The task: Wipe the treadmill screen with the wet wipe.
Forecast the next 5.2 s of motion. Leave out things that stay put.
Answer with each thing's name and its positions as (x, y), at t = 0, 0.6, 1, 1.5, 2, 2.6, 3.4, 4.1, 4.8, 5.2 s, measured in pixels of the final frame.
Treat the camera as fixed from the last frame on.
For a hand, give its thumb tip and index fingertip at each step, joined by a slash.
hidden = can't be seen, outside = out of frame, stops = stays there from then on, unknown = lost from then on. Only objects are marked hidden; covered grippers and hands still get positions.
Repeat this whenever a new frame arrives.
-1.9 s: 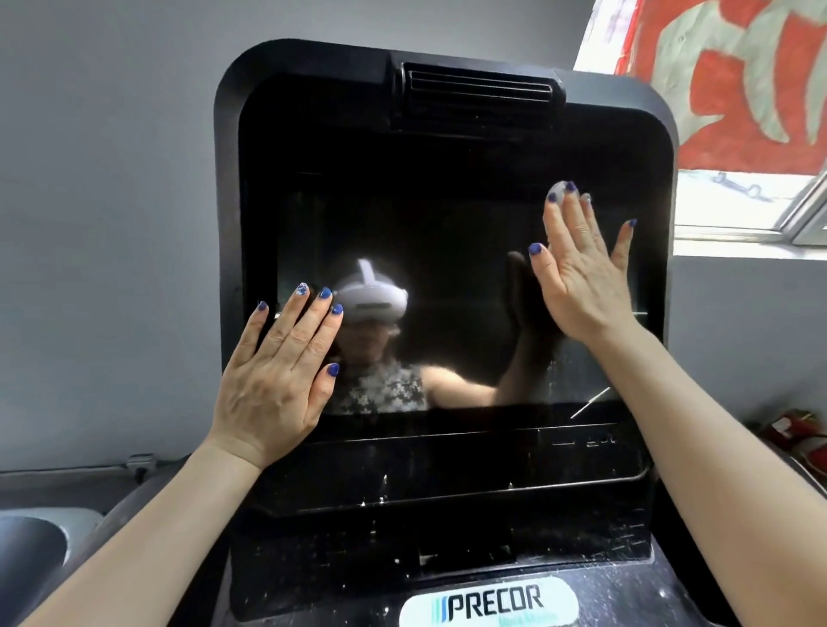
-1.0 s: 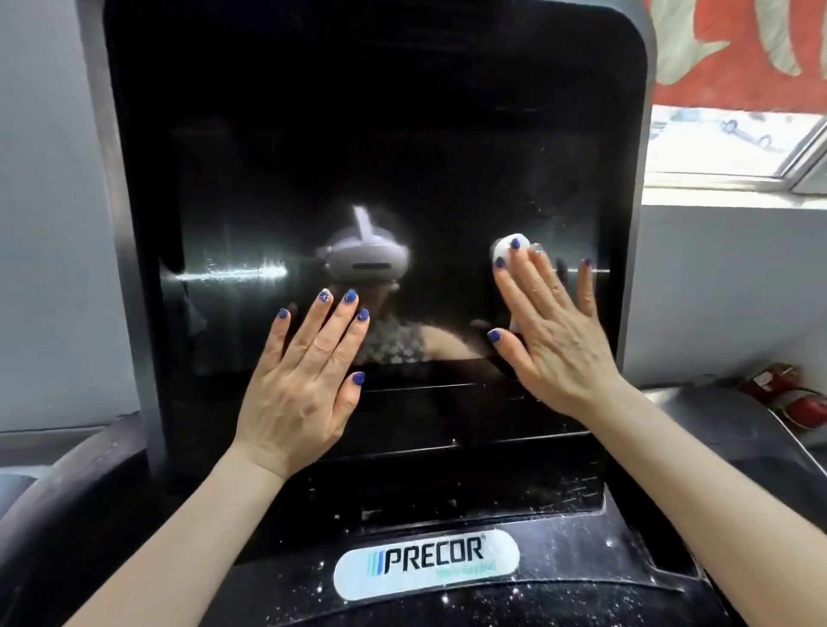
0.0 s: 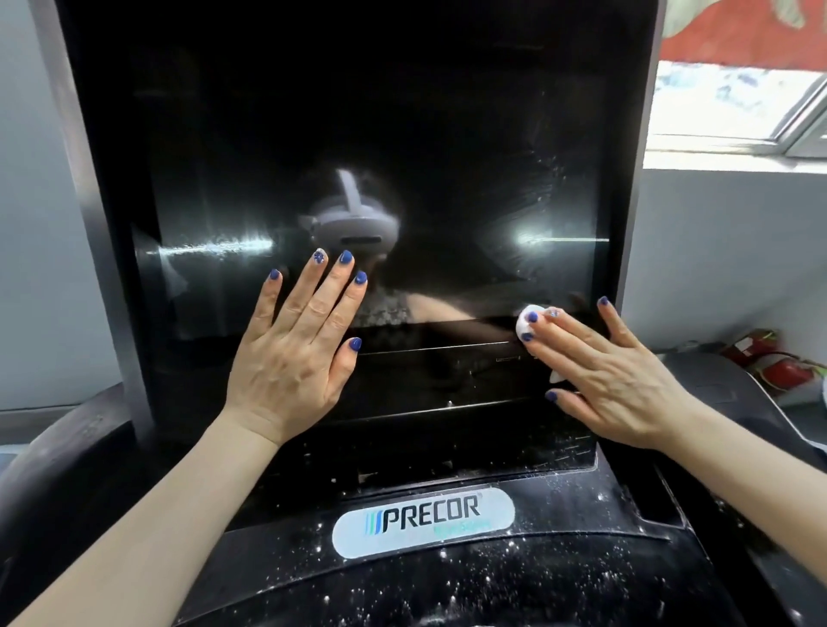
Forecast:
white wet wipe: (532, 323) (480, 170) (504, 255) (510, 262) (518, 161) (492, 76) (535, 103) (496, 250) (531, 306) (558, 325)
left hand: (348, 326)/(349, 266) (380, 333)/(381, 274) (381, 336)/(383, 277) (449, 278)/(468, 217) (432, 304)/(440, 248) (434, 307)/(443, 250) stops
right hand: (548, 381)/(526, 321) (459, 239)/(473, 177) (494, 314)/(498, 259) (541, 259)/(528, 251) (545, 162)/(529, 145) (495, 140)/(500, 72) (526, 165)/(534, 102) (498, 312)/(501, 249) (512, 365)/(527, 307) (539, 379)/(557, 324)

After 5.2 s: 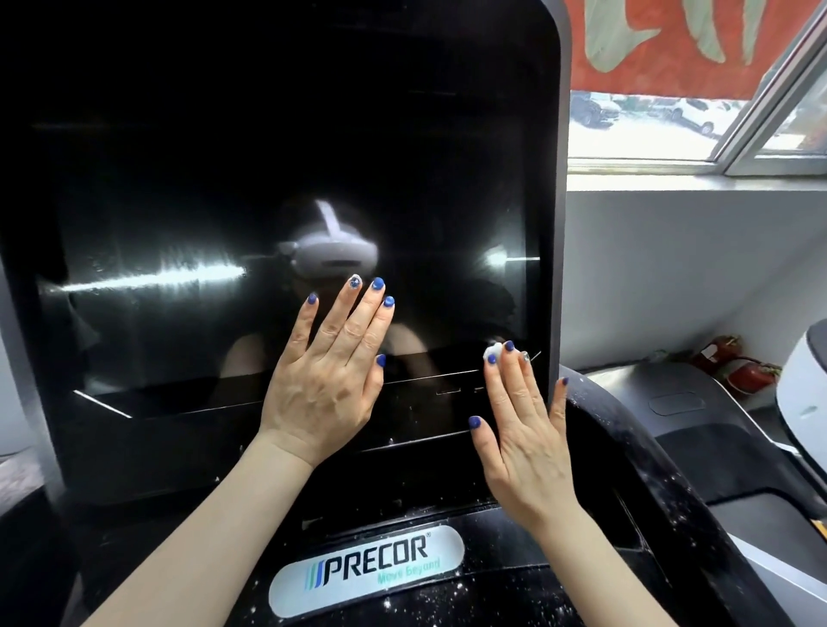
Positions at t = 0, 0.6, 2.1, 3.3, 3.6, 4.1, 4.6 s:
white wet wipe: (496, 354) (513, 326) (505, 150) (517, 337) (519, 395) (500, 386) (483, 374)
left hand: (371, 347)/(377, 291) (372, 346)/(379, 291) (372, 348)/(377, 292) (375, 414)/(387, 359) (357, 455)/(357, 397) (357, 456)/(357, 399) (333, 483)/(331, 421)
right hand: (481, 410)/(496, 354) (496, 379)/(512, 325) (485, 203)/(506, 145) (521, 378)/(519, 329) (517, 443)/(522, 394) (484, 445)/(502, 387) (466, 436)/(483, 376)

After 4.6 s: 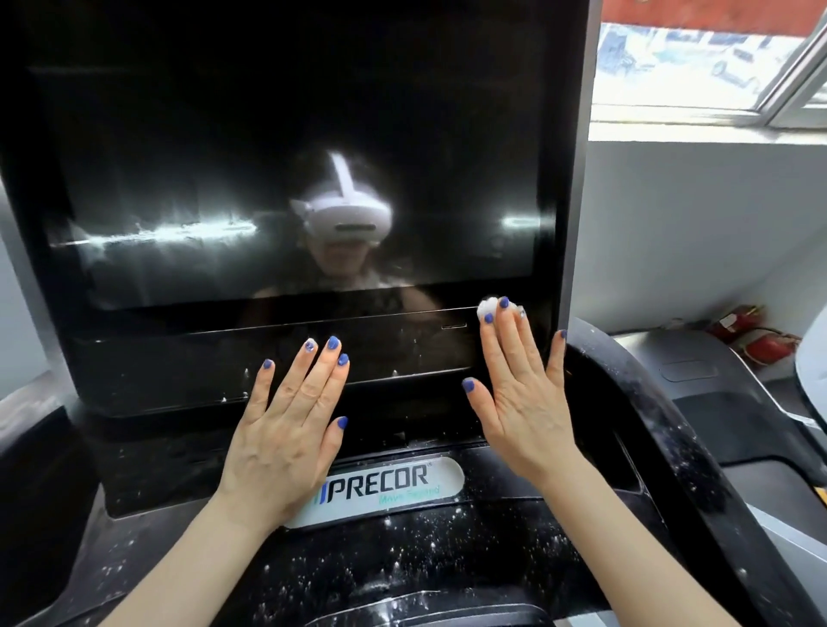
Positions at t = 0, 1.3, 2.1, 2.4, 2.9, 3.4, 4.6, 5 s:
white wet wipe: (490, 310) (495, 358) (410, 344) (313, 327) (362, 374) (336, 348) (310, 277) (252, 352)
left hand: (336, 410)/(335, 350) (330, 413)/(330, 353) (276, 423)/(266, 360) (272, 425)/(267, 362) (274, 426)/(270, 363) (242, 438)/(235, 374) (196, 437)/(180, 372) (178, 447)/(161, 382)
right hand: (470, 371)/(490, 313) (521, 414)/(497, 354) (444, 395)/(412, 338) (348, 379)/(316, 318) (379, 434)/(366, 369) (351, 404)/(341, 341) (311, 345)/(315, 277) (283, 410)/(257, 344)

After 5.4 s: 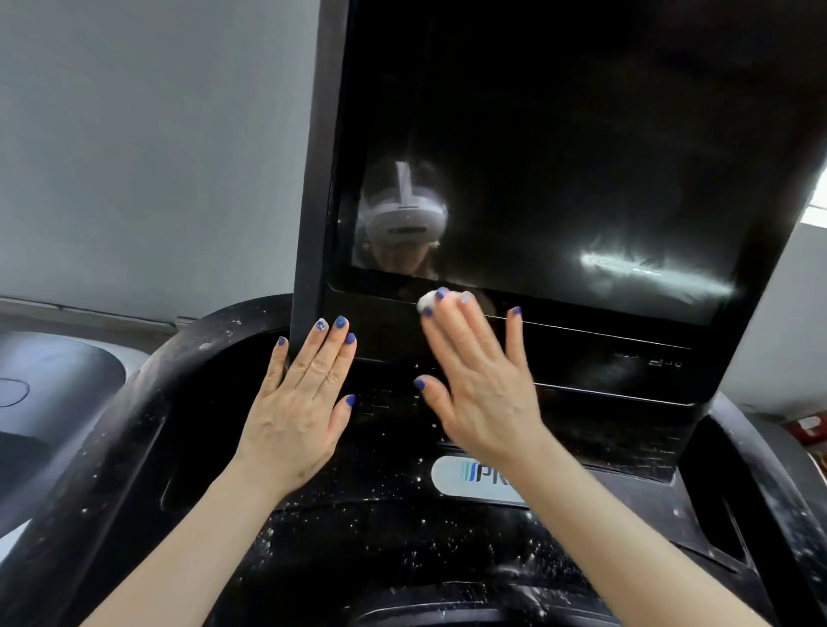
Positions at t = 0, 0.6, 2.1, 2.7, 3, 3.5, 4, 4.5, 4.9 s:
white wet wipe: (430, 304) (429, 282) (331, 280) (369, 362) (331, 368) (357, 373) (394, 379) (449, 383) (538, 382)
left hand: (344, 391)/(343, 332) (333, 393)/(329, 333) (317, 399)/(306, 338) (290, 399)/(298, 340) (284, 401)/(297, 341) (297, 396)/(312, 335) (326, 396)/(346, 340) (362, 399)/(390, 349) (401, 397)/(432, 350)
right hand: (423, 372)/(433, 305) (422, 351)/(430, 283) (347, 348)/(335, 277) (401, 417)/(373, 359) (370, 413)/(338, 361) (395, 414)/(362, 366) (431, 422)/(400, 372) (476, 434)/(457, 376) (483, 410)/(545, 381)

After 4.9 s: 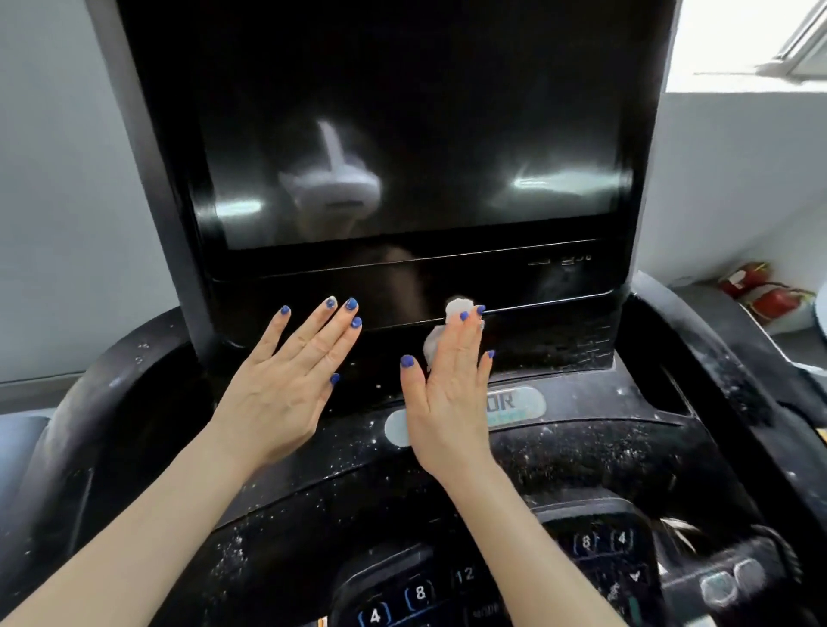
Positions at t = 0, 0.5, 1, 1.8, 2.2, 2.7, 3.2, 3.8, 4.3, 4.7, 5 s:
white wet wipe: (457, 313) (516, 298) (529, 296) (575, 302) (615, 272) (626, 245) (627, 248) (632, 215) (638, 168) (656, 85) (671, 40)
left hand: (332, 368)/(350, 313) (331, 361)/(353, 310) (371, 368)/(395, 317) (455, 346)/(478, 302) (486, 341)/(502, 296) (498, 337)/(512, 293) (504, 338)/(514, 292) (512, 334)/(515, 291) (533, 263)/(546, 215) (599, 12)/outside outside
right hand: (410, 357)/(467, 310) (444, 305)/(513, 300) (460, 319)/(526, 294) (566, 354)/(583, 297) (590, 322)/(621, 268) (613, 295)/(628, 242) (613, 299)/(626, 245) (619, 263)/(631, 210) (622, 224)/(641, 164) (636, 149)/(656, 85) (645, 109)/(672, 37)

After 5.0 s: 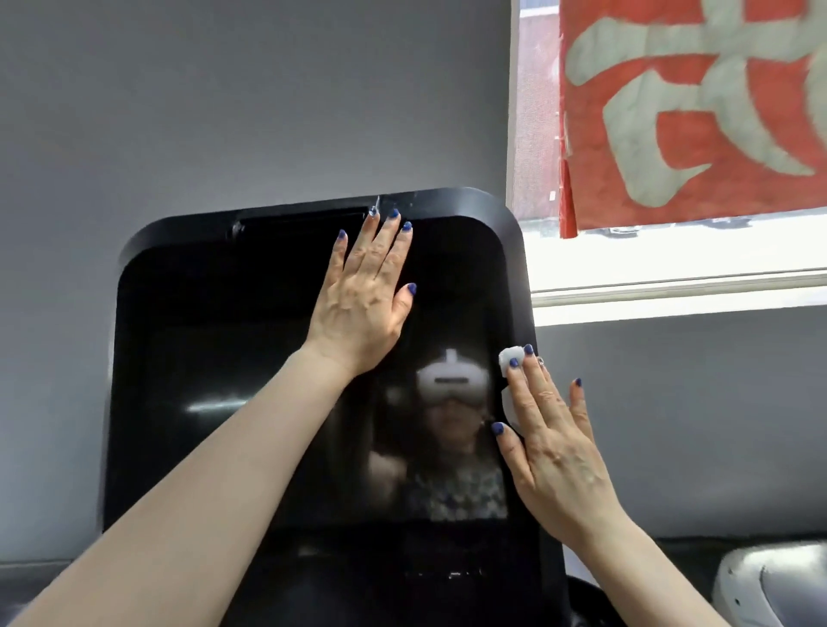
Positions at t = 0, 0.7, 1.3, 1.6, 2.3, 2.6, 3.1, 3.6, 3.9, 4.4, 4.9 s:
white wet wipe: (512, 362) (523, 315) (508, 227) (501, 239) (479, 197) (460, 179) (458, 177) (383, 202) (346, 186) (318, 187) (293, 191)
left hand: (408, 282)/(401, 227) (417, 265)/(393, 212) (420, 274)/(394, 214) (418, 275)/(393, 215) (405, 267)/(391, 206) (369, 252)/(335, 190) (369, 259)/(340, 206) (321, 254)/(303, 187) (297, 258)/(282, 194) (289, 264)/(280, 197) (241, 263)/(221, 195)
right hand: (500, 419)/(514, 359) (497, 370)/(527, 312) (488, 276)/(512, 221) (505, 290)/(505, 234) (481, 247)/(479, 193) (451, 214)/(461, 173) (460, 207)/(464, 168) (388, 230)/(389, 192) (337, 175)/(349, 187) (299, 211)/(326, 190) (272, 216)/(307, 187)

